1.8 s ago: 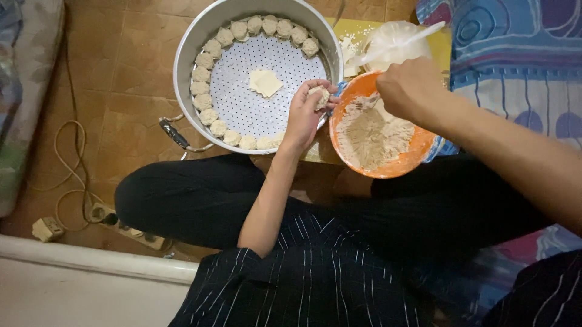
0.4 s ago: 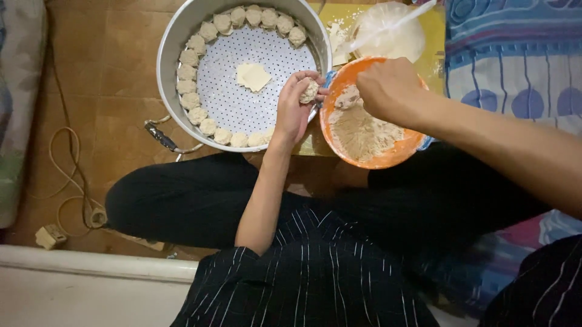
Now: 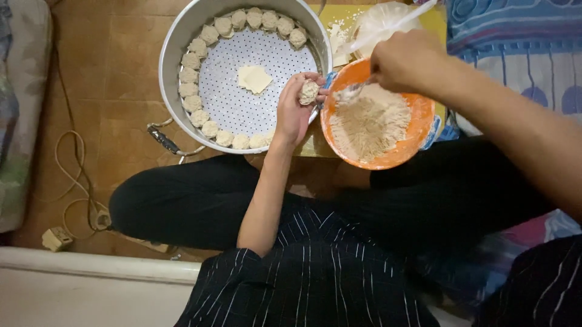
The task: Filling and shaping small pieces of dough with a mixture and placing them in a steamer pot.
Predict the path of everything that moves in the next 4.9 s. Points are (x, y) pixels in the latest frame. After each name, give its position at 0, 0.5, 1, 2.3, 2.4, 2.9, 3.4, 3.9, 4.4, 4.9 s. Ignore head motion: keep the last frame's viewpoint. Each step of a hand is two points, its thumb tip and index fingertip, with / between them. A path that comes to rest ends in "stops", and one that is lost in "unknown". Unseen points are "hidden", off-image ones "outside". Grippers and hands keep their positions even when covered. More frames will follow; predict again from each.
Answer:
metal fork: (362, 85) (351, 62) (350, 68) (344, 67) (345, 67) (348, 58) (348, 62) (350, 53) (336, 65) (337, 57)
left hand: (300, 79)/(315, 75) (296, 76)/(316, 70) (308, 85)/(320, 72) (298, 77)/(310, 78) (298, 78)/(310, 79) (298, 75)/(307, 78) (306, 81)/(307, 77) (306, 81)/(307, 76) (291, 77)/(304, 66) (275, 72)/(305, 68)
right hand: (376, 80)/(380, 68) (380, 57)/(376, 54) (368, 65)/(360, 61) (365, 67)/(357, 61) (365, 65)/(360, 60) (371, 50)/(368, 48) (370, 60)/(367, 56) (372, 47)/(369, 43) (368, 60)/(346, 58) (373, 45)/(348, 47)

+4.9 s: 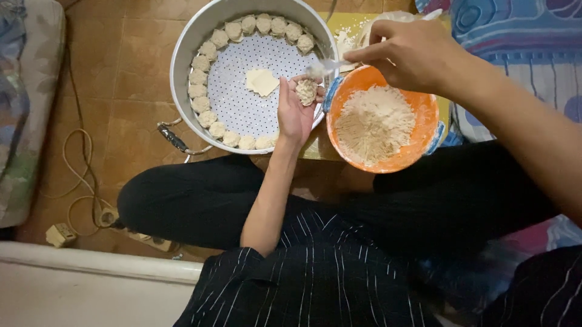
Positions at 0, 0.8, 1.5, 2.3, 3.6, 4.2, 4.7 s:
small filled dumpling: (306, 92) (309, 91) (309, 92) (308, 90) (317, 96) stops
metal fork: (341, 64) (343, 67) (340, 74) (380, 65) (375, 95) (376, 95) (375, 88)
left hand: (281, 78)/(309, 74) (283, 77)/(312, 72) (283, 77)/(312, 75) (288, 77)/(308, 69) (309, 81)/(323, 84) stops
right hand: (376, 52)/(352, 53) (377, 60)/(353, 58) (379, 72)/(351, 66) (411, 64)/(405, 58) (394, 89)/(394, 86) (390, 91)/(391, 87) (393, 83)/(395, 78)

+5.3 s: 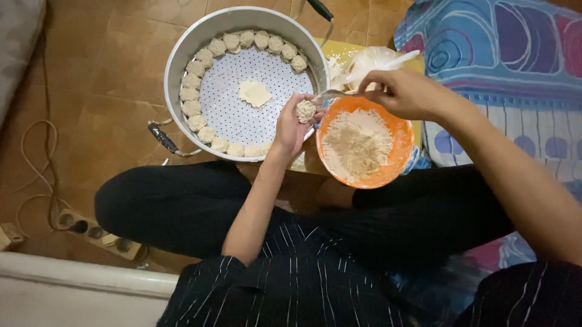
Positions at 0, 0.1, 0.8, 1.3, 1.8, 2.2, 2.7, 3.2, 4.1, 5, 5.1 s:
metal fork: (347, 94) (342, 94) (340, 93) (335, 94) (336, 98) (332, 95) (331, 91) (332, 99) (336, 95) (341, 88) (338, 90)
left hand: (295, 94)/(312, 97) (294, 94)/(311, 97) (305, 99)/(314, 93) (286, 95)/(306, 92) (283, 94)/(307, 93) (281, 93)/(304, 92) (280, 93)/(303, 90) (281, 94)/(307, 93) (279, 93)/(306, 92) (287, 92)/(304, 92) (286, 93)/(301, 84)
right hand: (373, 96)/(365, 92) (361, 97)/(357, 94) (356, 96)/(350, 79) (362, 96)/(345, 97) (370, 103)/(343, 98) (368, 103)/(338, 95) (367, 98)/(340, 93) (365, 100)/(341, 97) (369, 98)/(343, 92) (377, 87)/(348, 82) (373, 91)/(347, 87)

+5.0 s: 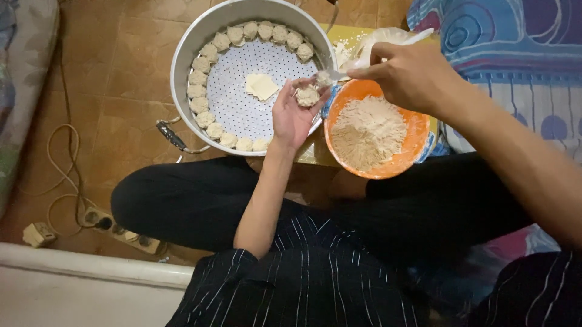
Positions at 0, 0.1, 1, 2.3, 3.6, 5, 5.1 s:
metal fork: (346, 75) (342, 78) (335, 85) (341, 79) (369, 108) (371, 99) (373, 96)
left hand: (289, 82)/(307, 81) (288, 83)/(303, 73) (280, 84)/(304, 82) (289, 88)/(304, 79) (300, 88)/(309, 88) (291, 84)/(313, 84) (291, 83)/(313, 84)
right hand: (384, 73)/(352, 69) (379, 78)/(351, 74) (369, 87)/(343, 83) (377, 81)/(352, 72) (388, 107)/(388, 102) (386, 96)/(392, 91) (392, 93)/(396, 82)

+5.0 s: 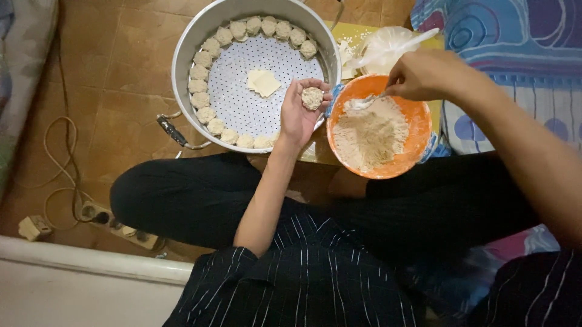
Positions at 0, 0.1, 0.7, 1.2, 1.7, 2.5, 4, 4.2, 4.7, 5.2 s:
small filled dumpling: (312, 98) (312, 98) (315, 100) (313, 95) (308, 95) (308, 95) (306, 94) (304, 92) (305, 83) (302, 91)
metal fork: (375, 97) (377, 93) (347, 85) (365, 60) (344, 76) (339, 82) (340, 79) (336, 77) (341, 71) (333, 76)
left hand: (294, 81)/(317, 81) (294, 80)/(316, 81) (307, 84)/(324, 79) (305, 84)/(319, 75) (285, 78)/(313, 76) (285, 79)/(315, 77) (281, 80)/(314, 75) (281, 79)/(308, 75) (293, 86)/(298, 61) (283, 78)/(303, 72)
right hand: (390, 94)/(396, 89) (396, 91)/(400, 80) (370, 87)/(357, 83) (388, 64)/(373, 56) (384, 76)/(356, 72) (377, 83)/(348, 80) (376, 80)/(350, 76) (373, 80)/(348, 74) (384, 71)/(352, 65) (367, 80)/(341, 73)

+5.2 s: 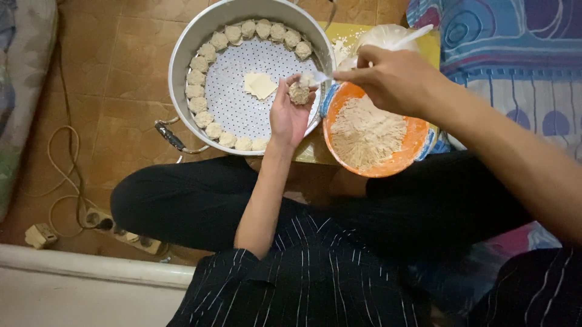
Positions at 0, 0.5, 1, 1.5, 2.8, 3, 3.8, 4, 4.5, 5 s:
metal fork: (328, 77) (331, 83) (333, 81) (336, 76) (339, 83) (334, 79) (334, 84) (329, 78) (331, 75) (333, 81)
left hand: (280, 80)/(299, 74) (279, 81)/(298, 76) (291, 85)/(292, 70) (282, 81)/(301, 77) (279, 81)/(303, 77) (278, 81)/(303, 76) (284, 80)/(303, 79) (282, 80)/(301, 78) (274, 79)/(297, 74) (281, 79)/(294, 70)
right hand: (362, 80)/(336, 74) (370, 81)/(338, 76) (373, 77)/(342, 74) (374, 77)/(348, 73) (379, 78)/(345, 79) (377, 74)/(344, 74) (371, 86)/(342, 82) (370, 81)/(335, 75) (371, 77)/(341, 70) (373, 78)/(342, 79)

